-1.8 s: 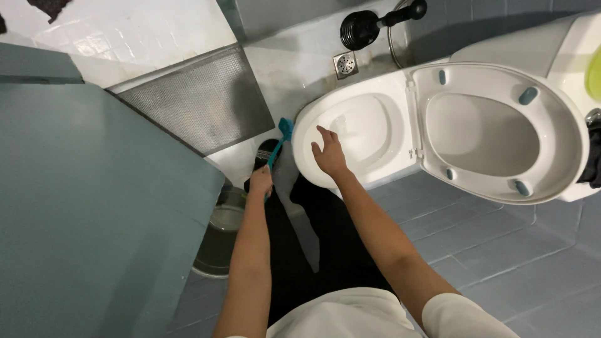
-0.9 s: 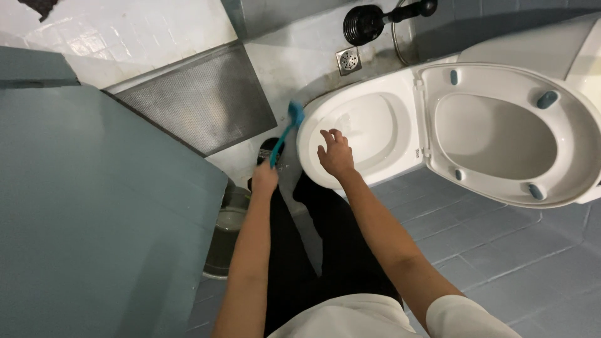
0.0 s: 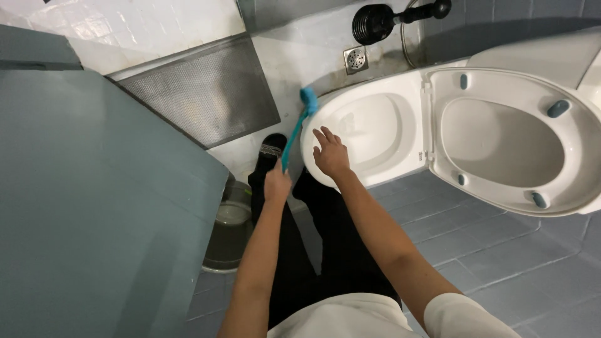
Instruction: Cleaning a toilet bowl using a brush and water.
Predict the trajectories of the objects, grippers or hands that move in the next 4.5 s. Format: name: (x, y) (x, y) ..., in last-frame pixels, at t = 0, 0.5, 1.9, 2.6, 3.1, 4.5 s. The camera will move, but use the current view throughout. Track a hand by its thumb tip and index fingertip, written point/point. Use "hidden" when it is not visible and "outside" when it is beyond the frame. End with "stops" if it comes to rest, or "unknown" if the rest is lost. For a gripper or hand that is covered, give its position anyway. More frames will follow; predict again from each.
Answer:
teal toilet brush: (297, 130) (298, 106) (300, 102) (306, 100) (324, 93) (316, 92)
left hand: (286, 173)/(280, 161) (281, 145)/(276, 132) (274, 137)/(273, 123) (279, 133)/(279, 126) (298, 125)/(297, 114) (291, 118)/(288, 104)
right hand: (316, 150)/(314, 132) (317, 151)/(319, 127) (320, 147)/(326, 123) (323, 143)/(334, 118) (338, 140)/(353, 114) (346, 139)/(360, 119)

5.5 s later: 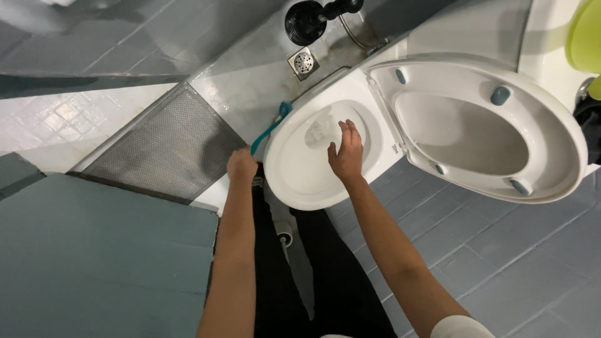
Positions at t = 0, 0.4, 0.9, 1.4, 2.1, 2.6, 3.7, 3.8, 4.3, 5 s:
teal toilet brush: (269, 131) (292, 106) (287, 106) (260, 135) (264, 141) (264, 158) (275, 165) (271, 181) (266, 128) (350, 179)
left hand: (250, 158)/(250, 157) (267, 146)/(264, 131) (267, 144)/(265, 133) (241, 175)/(239, 162) (249, 175)/(245, 167) (256, 197)/(249, 187) (277, 209)/(268, 199) (273, 220)/(265, 211) (258, 174)/(248, 162) (343, 215)/(329, 206)
right hand: (333, 145)/(340, 122) (328, 145)/(335, 122) (327, 146)/(332, 122) (327, 150)/(330, 127) (328, 153)/(331, 130) (319, 155)/(320, 131) (314, 164)/(309, 143) (313, 165)/(308, 144) (317, 172)/(318, 151) (333, 190)/(321, 187)

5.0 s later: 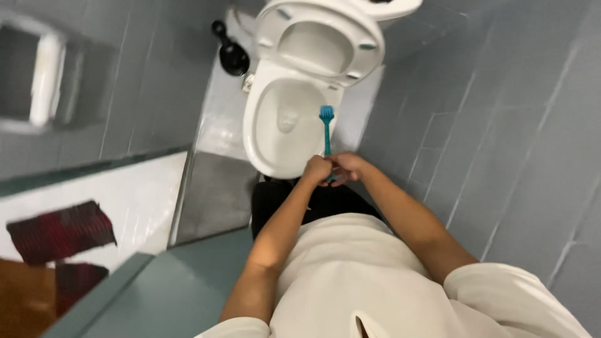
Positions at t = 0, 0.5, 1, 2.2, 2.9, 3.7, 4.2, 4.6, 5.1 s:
teal toilet brush: (327, 137) (350, 165) (368, 148) (330, 132) (323, 126) (311, 133) (328, 125) (293, 162) (330, 128)
left hand: (333, 163)/(328, 166) (322, 165)/(314, 161) (290, 149)/(285, 147) (289, 142)/(284, 142) (279, 138)/(274, 138) (271, 140)/(265, 139) (263, 140)/(261, 139) stops
right hand: (325, 154)/(323, 160) (353, 180)/(348, 185) (356, 170)/(361, 168) (321, 158)/(323, 154) (313, 155)/(317, 148) (301, 164)/(304, 157) (320, 152)/(323, 144) (294, 171)/(293, 167) (320, 160)/(324, 152)

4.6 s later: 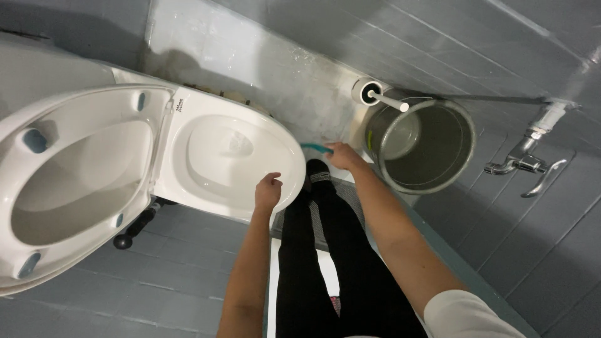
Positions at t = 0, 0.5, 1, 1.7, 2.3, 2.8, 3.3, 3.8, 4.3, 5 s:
teal toilet brush: (316, 147) (276, 104) (292, 120) (302, 113) (259, 149) (163, 233) (144, 238) (176, 204) (146, 212) (138, 210)
lime green water dipper: outside outside outside outside outside outside outside (6, 231) (103, 213) (121, 194)
left hand: (276, 183)/(279, 177) (275, 183)/(277, 177) (268, 183)/(270, 176) (262, 189)/(265, 182) (104, 242)/(118, 220) (13, 213)/(30, 195) outside/(29, 201) (90, 231)/(104, 233) (158, 225)/(165, 230) (169, 215)/(172, 220)
right hand: (325, 153)/(323, 146) (314, 129)/(307, 116) (323, 142)/(320, 130) (334, 137)/(335, 133) (287, 169)/(286, 175) (163, 231)/(172, 242) (156, 237)/(167, 247) (189, 209)/(193, 217) (166, 214)/(172, 219) (157, 215)/(162, 220)

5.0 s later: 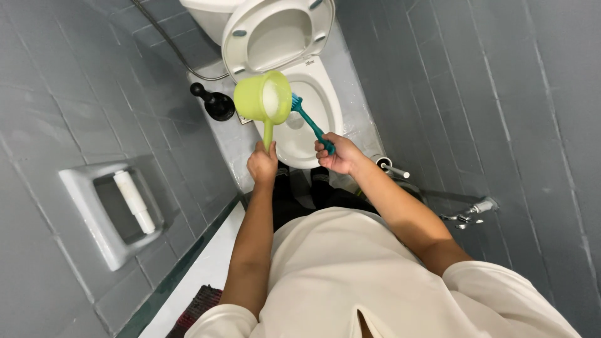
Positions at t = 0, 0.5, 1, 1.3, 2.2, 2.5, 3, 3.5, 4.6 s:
teal toilet brush: (311, 123) (313, 129) (316, 130) (316, 140) (312, 137) (316, 133) (327, 143) (337, 158) (313, 140)
lime green water dipper: (264, 102) (269, 105) (277, 95) (257, 68) outside (236, 4) stops
left hand: (274, 143)/(265, 148) (279, 146)/(268, 150) (282, 145)/(286, 156) (269, 123)/(277, 135) (251, 37)/(262, 45) (228, 25)/(246, 29) (260, 130)/(271, 132) (280, 163)/(288, 165) (285, 164)/(290, 164)
right hand: (323, 135)/(319, 141) (326, 139)/(322, 145) (325, 136)/(322, 143) (325, 142)/(322, 149) (323, 140)/(320, 148) (327, 139)/(324, 147) (341, 162)/(341, 166) (359, 169)/(355, 166) (334, 160)/(336, 160)

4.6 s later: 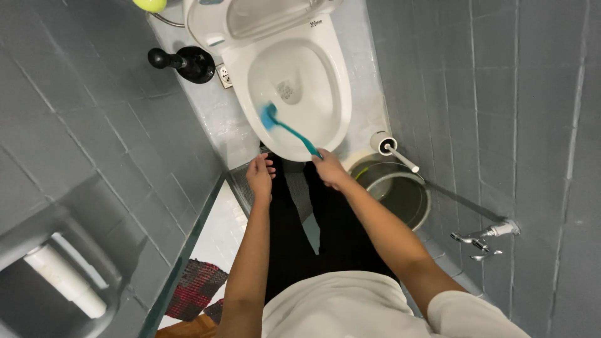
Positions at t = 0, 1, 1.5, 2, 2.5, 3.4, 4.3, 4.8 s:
teal toilet brush: (291, 131) (316, 145) (313, 132) (315, 132) (372, 95) (357, 92) (350, 31) (343, 30)
left hand: (259, 157)/(266, 156) (262, 158)/(266, 154) (259, 157)/(264, 152) (284, 150)/(287, 145) (284, 148)/(287, 145) (317, 135)/(313, 134) (321, 146)/(319, 142) (332, 144)/(319, 141)
right hand: (314, 159)/(316, 154) (335, 166)/(338, 163) (338, 149)/(340, 150) (340, 149)/(340, 140) (392, 108)/(391, 103) (388, 80)/(382, 70) (383, 28)/(374, 17) (384, 35)/(371, 19)

